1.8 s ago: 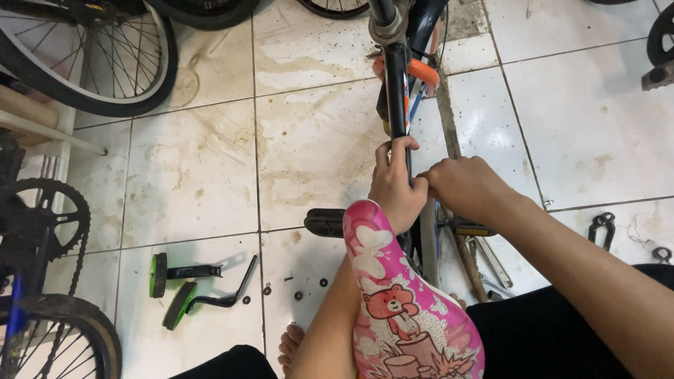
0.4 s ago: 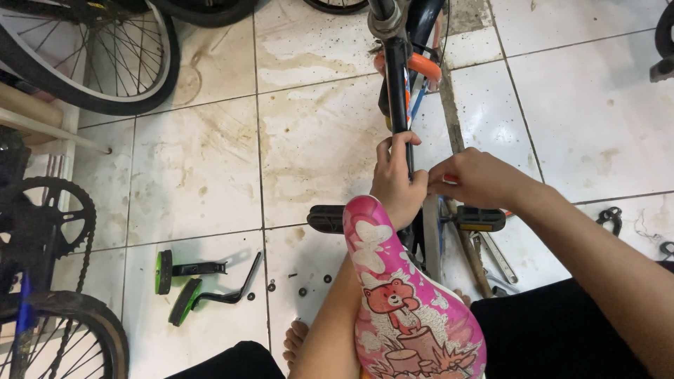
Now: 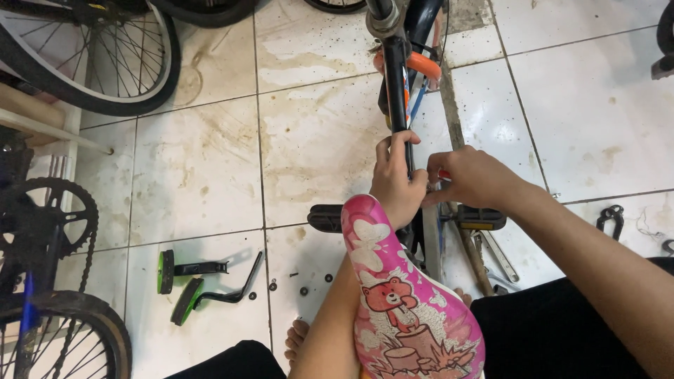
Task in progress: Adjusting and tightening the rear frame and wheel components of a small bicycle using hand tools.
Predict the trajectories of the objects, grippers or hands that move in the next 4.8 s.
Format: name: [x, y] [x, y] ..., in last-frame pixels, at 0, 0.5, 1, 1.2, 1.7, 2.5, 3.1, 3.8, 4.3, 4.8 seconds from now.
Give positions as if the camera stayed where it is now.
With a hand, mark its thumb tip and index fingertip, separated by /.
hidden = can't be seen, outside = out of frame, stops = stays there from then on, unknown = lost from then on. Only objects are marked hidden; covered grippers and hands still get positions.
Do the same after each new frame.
small red-handled screwdriver: [442, 176] [445, 176] [444, 178] [446, 178] [447, 154] [431, 155] [428, 156] stops
left hand: [417, 175]/[417, 140] [416, 176]/[418, 141] [418, 177]/[418, 141] [419, 177]/[419, 142] [420, 176]/[421, 142] [424, 155]/[421, 148] [430, 158]/[421, 145] [427, 159]/[419, 145] [424, 157]/[418, 147] [415, 159]/[415, 140]
right hand: [425, 203]/[435, 183] [433, 183]/[433, 181] [432, 179]/[441, 187] [432, 184]/[434, 181] [451, 157]/[439, 149] [426, 166]/[422, 143] stops

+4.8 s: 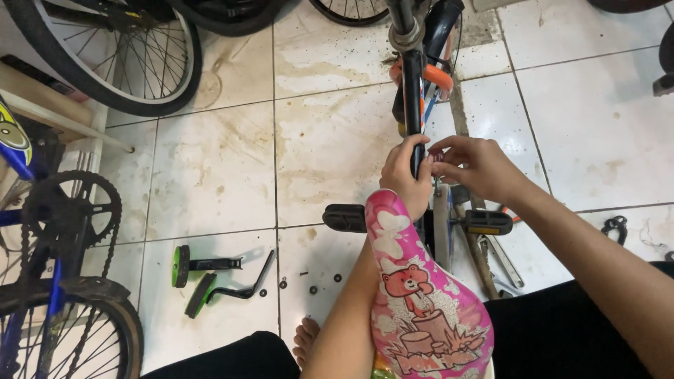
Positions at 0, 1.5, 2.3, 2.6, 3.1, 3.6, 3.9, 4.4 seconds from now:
left hand: [428, 160]/[429, 142] [430, 159]/[435, 145] [439, 161]/[438, 154] [444, 164]/[439, 153] [444, 162]/[439, 144] [439, 163]/[443, 153] [438, 163]/[441, 155] [439, 162]/[436, 153]

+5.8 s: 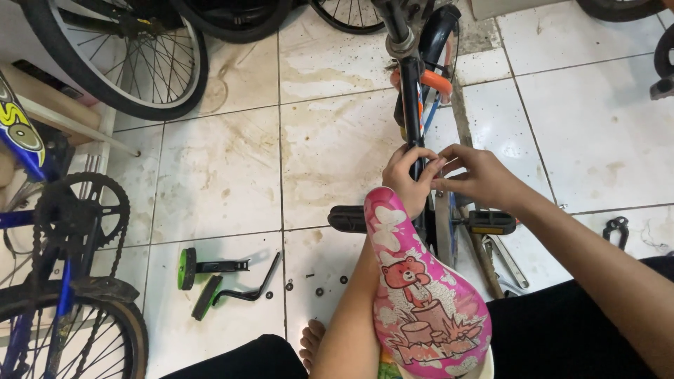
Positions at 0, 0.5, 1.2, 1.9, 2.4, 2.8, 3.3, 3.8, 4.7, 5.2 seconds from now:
left hand: [443, 163]/[438, 160] [437, 163]/[440, 155] [437, 159]/[442, 155] [431, 161]/[433, 148] [436, 161]/[434, 151] [434, 162]/[438, 151] [437, 162]/[439, 155] [435, 164]/[444, 154] [441, 167]/[444, 161] [437, 167]/[427, 144]

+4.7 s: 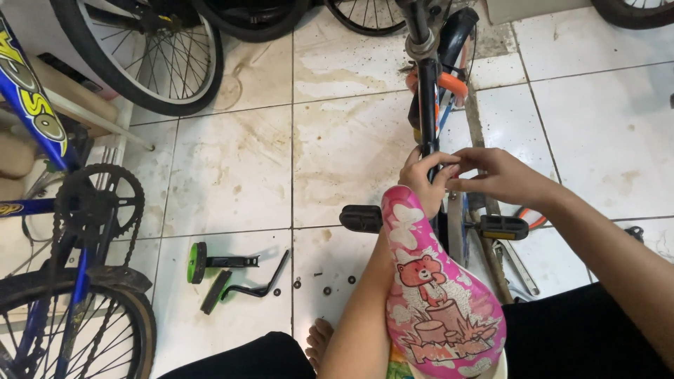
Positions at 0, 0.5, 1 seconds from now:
left hand: [454, 169]/[458, 164] [451, 169]/[441, 146] [463, 171]/[444, 148]

